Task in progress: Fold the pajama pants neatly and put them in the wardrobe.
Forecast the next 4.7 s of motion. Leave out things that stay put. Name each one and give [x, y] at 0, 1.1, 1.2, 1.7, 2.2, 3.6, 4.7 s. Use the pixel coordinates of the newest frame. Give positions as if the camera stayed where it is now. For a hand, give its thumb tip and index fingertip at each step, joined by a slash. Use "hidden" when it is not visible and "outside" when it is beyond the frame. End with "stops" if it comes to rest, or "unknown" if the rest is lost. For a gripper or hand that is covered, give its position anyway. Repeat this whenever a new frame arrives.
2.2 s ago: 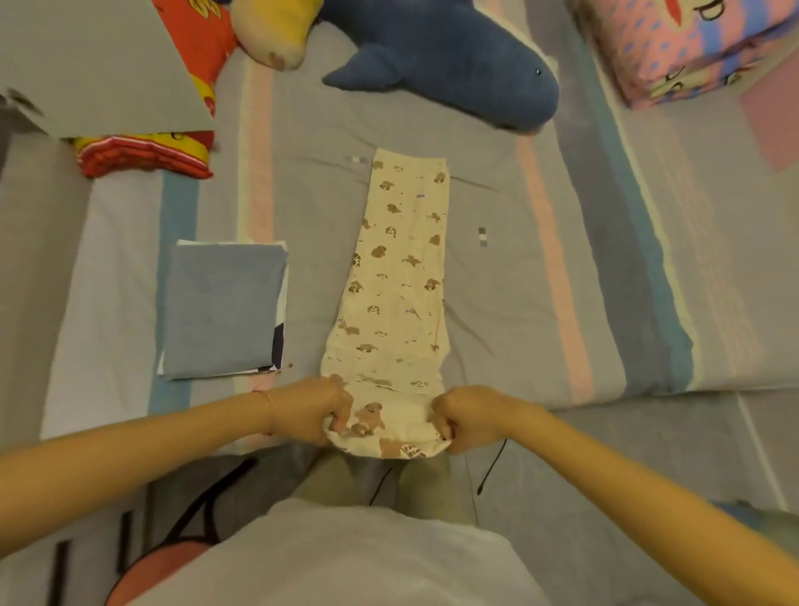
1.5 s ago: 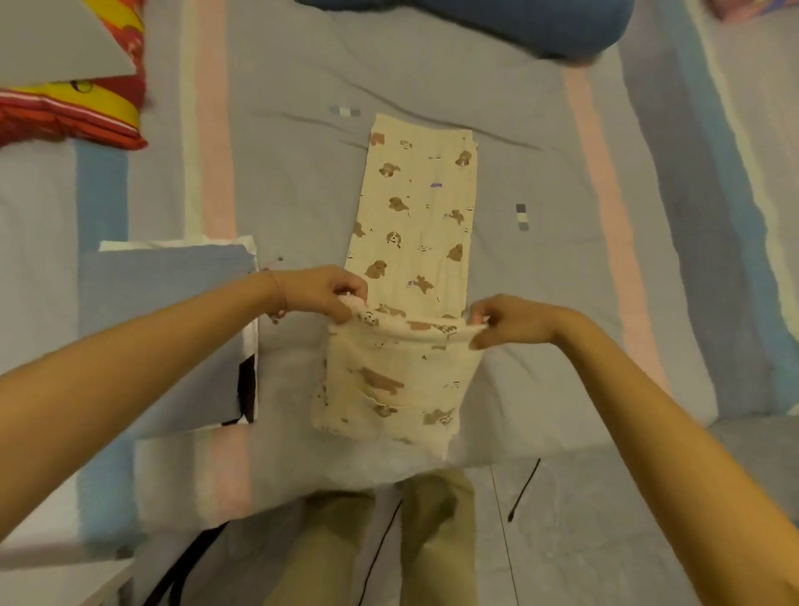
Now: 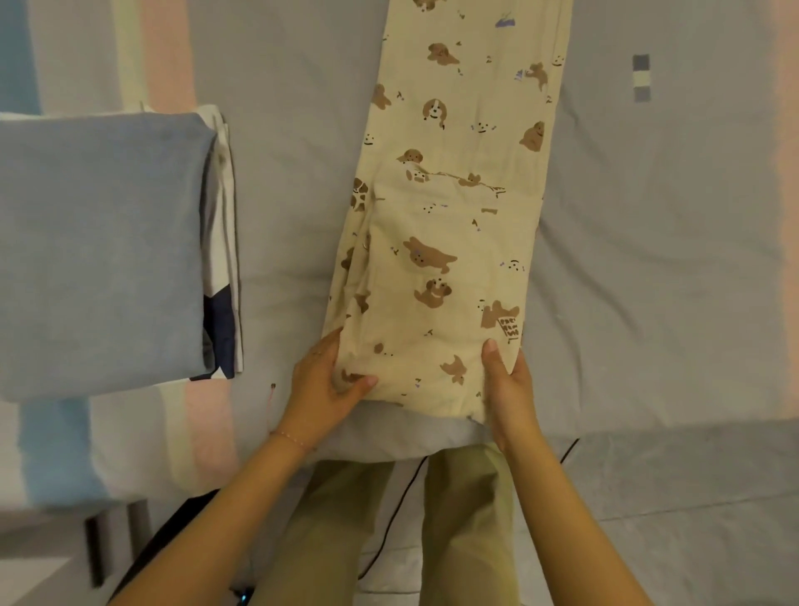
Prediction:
cream dog-print pajama pants: [443, 219] [440, 242] [434, 244] [431, 264] [435, 256] [430, 317] [435, 302]
left hand: [385, 371]/[357, 320] [352, 358]/[346, 342] [345, 383]/[335, 366] [344, 388]/[350, 348] [342, 419]/[375, 358] [360, 295]/[358, 273] [376, 257]/[337, 251]
right hand: [487, 337]/[489, 327] [484, 367]/[512, 345] [480, 384]/[509, 358] [482, 421]/[488, 381] [457, 440]/[462, 372] [520, 295]/[529, 286] [506, 266]/[531, 266]

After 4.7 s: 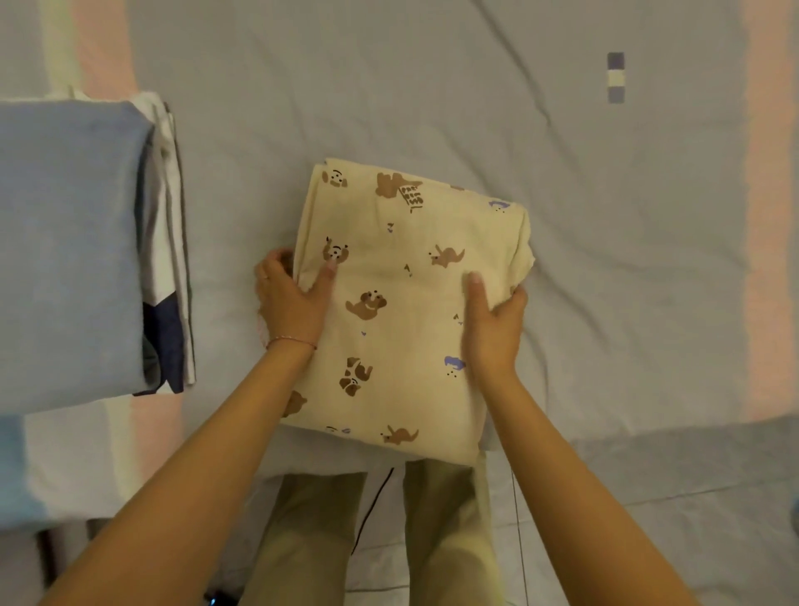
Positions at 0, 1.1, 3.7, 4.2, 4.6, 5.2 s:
cream dog-print pajama pants: [399, 310] outside hidden hidden hidden hidden
left hand: [336, 261]/[296, 254] outside unknown
right hand: [472, 273]/[500, 272] [56, 244]/[61, 195] unknown

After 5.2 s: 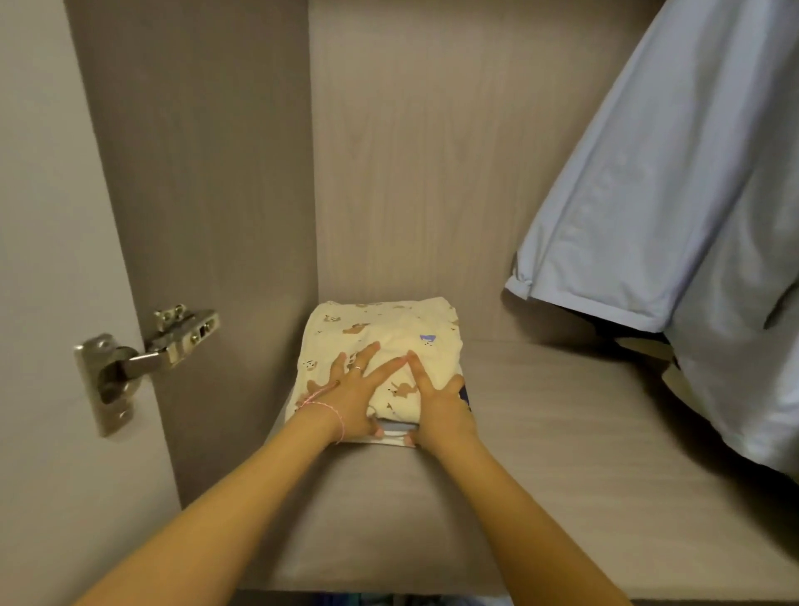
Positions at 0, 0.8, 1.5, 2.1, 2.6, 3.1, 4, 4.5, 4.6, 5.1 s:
cream dog-print pajama pants: [378, 356] [371, 337] hidden hidden [376, 336] [376, 336] [376, 336] [376, 336] [376, 336] hidden
folded blue and white garment: [390, 432] [387, 402] hidden hidden [373, 398] [373, 398] [373, 398] [373, 398] [373, 398] hidden
wardrobe door with black handle: [56, 312] [56, 312] [56, 312] [56, 312] [56, 312] [56, 312] [56, 312] [198, 421] [225, 441] [350, 537]
left hand: [380, 431]/[406, 356] [362, 409]/[393, 355] unknown
right hand: [405, 432]/[415, 349] [434, 450]/[414, 392] unknown

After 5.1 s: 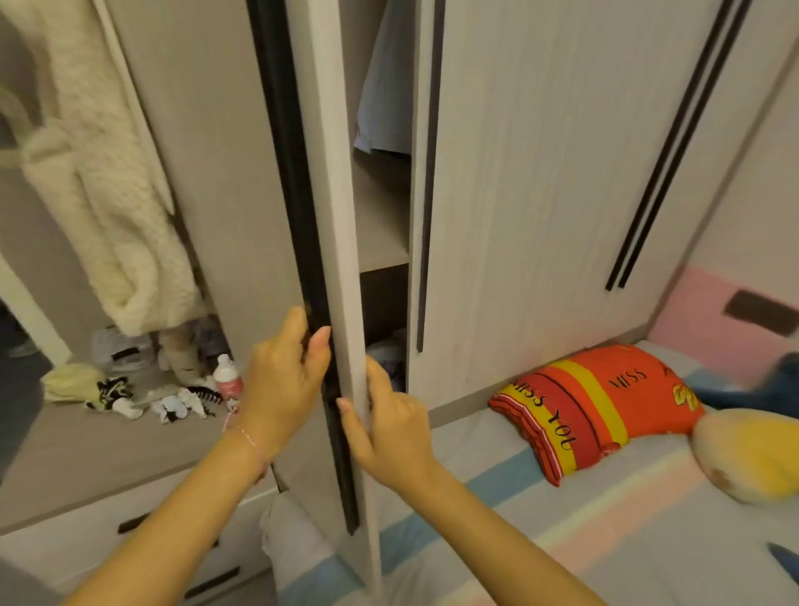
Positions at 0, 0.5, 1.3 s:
wardrobe door with black handle: [306, 250] [332, 183] [316, 174]
left hand: [328, 319]/[321, 332] [431, 232]/[421, 238] [415, 202]/[407, 209]
right hand: [340, 393]/[360, 346] [422, 265]/[430, 271] [411, 234]/[411, 239]

